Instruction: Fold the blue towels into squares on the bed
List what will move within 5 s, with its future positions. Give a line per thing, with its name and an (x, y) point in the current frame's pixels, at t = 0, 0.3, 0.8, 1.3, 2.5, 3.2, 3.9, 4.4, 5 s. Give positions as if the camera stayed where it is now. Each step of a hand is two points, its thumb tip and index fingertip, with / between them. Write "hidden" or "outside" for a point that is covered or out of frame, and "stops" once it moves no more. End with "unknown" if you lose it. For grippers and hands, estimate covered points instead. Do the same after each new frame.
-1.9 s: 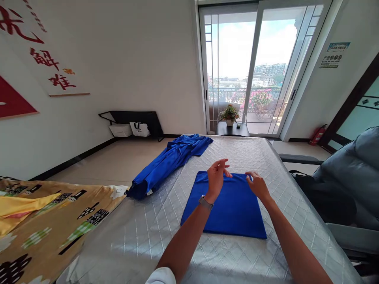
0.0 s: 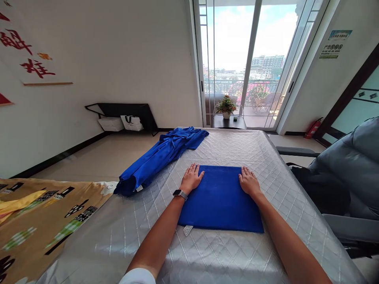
left hand: (203, 172)/(199, 164) (203, 172)/(198, 165) (203, 172)/(198, 165) (203, 172)/(198, 164) (203, 172)/(198, 164) (236, 174)/(233, 167) (212, 174)/(208, 167) (205, 174)/(200, 167) (204, 174)/(198, 167)

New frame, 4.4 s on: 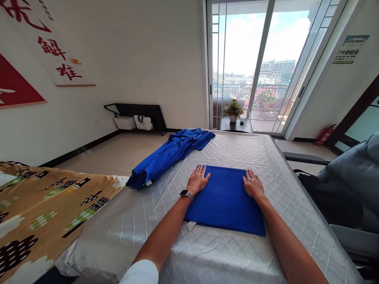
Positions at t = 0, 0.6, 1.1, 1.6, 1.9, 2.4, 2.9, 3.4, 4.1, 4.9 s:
left hand: (210, 174)/(205, 167) (209, 174)/(204, 167) (209, 173)/(203, 167) (209, 174)/(203, 167) (209, 173)/(203, 167) (207, 171)/(205, 165) (245, 193)/(244, 183) (211, 181)/(208, 173) (208, 181)/(204, 172) (248, 180)/(246, 173)
right hand: (243, 177)/(247, 170) (243, 181)/(246, 171) (242, 185)/(248, 177) (242, 185)/(247, 177) (242, 185)/(248, 177) (242, 185)/(248, 177) (243, 187)/(248, 178) (242, 185)/(248, 177) (242, 178)/(247, 171) (245, 180)/(245, 172)

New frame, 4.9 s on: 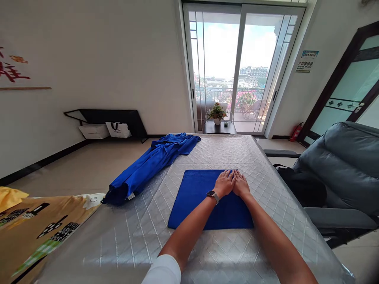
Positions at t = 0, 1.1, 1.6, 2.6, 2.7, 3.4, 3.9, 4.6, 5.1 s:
blue towel: (212, 197) (212, 197) (212, 197) (212, 197) (212, 197) (212, 197) (210, 201) stops
left hand: (236, 179)/(234, 173) (194, 179)/(190, 172) (195, 177)/(192, 170) (192, 196)/(185, 186) (194, 195)/(186, 184) (207, 216)/(203, 198) (172, 233)/(179, 225) (177, 235)/(176, 230) (169, 223)/(175, 219)
right hand: (233, 180)/(233, 172) (231, 179)/(234, 171) (231, 187)/(236, 178) (233, 191)/(232, 180) (233, 200)/(235, 187) (234, 207)/(236, 194) (244, 225)/(239, 226) (250, 221)/(247, 221) (254, 215)/(248, 212)

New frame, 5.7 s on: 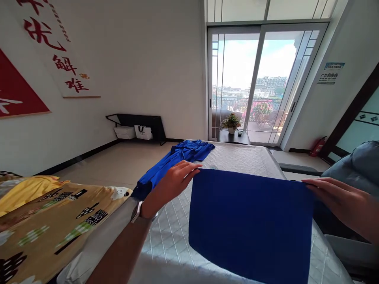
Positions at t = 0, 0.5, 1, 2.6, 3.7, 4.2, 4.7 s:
blue towel: (251, 223) (249, 137) (246, 157) stops
blue towel: hidden hidden hidden (169, 166) (227, 216) (270, 244) (265, 223)
left hand: (198, 173)/(204, 168) (223, 126)/(225, 127) unknown
right hand: (311, 192)/(300, 181) (277, 127)/(277, 128) (268, 168)/(266, 168) (261, 211)/(259, 211) unknown

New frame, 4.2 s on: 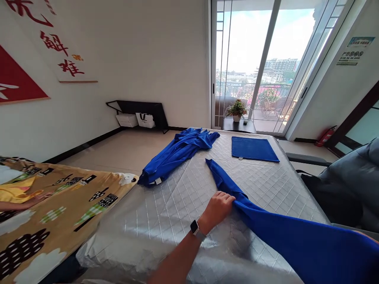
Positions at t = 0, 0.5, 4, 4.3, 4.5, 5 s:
blue towel: (278, 233) (285, 227) (254, 240) (253, 217) (250, 171) (239, 177)
left hand: (232, 204)/(236, 200) (210, 168)/(211, 163) (153, 161)/(150, 161) (176, 150)/(174, 152) (169, 132)/(168, 133) (177, 179)/(173, 180)

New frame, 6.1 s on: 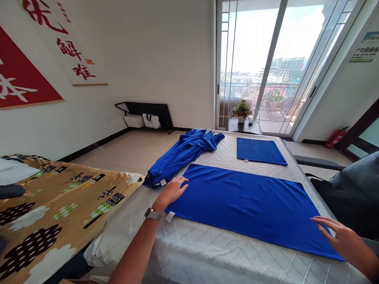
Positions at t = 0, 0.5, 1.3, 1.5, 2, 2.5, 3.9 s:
left hand: (188, 185)/(189, 182) (202, 171)/(200, 165) (201, 170)/(200, 164) (200, 170)/(199, 164) (199, 170)/(197, 164) (198, 170)/(196, 163) (193, 200)/(195, 187)
right hand: (311, 222)/(309, 222) (222, 179)/(223, 172) (291, 189)/(296, 183) (291, 188)/(295, 182) (224, 180)/(226, 173) (288, 186)/(292, 181) (249, 187)/(252, 177)

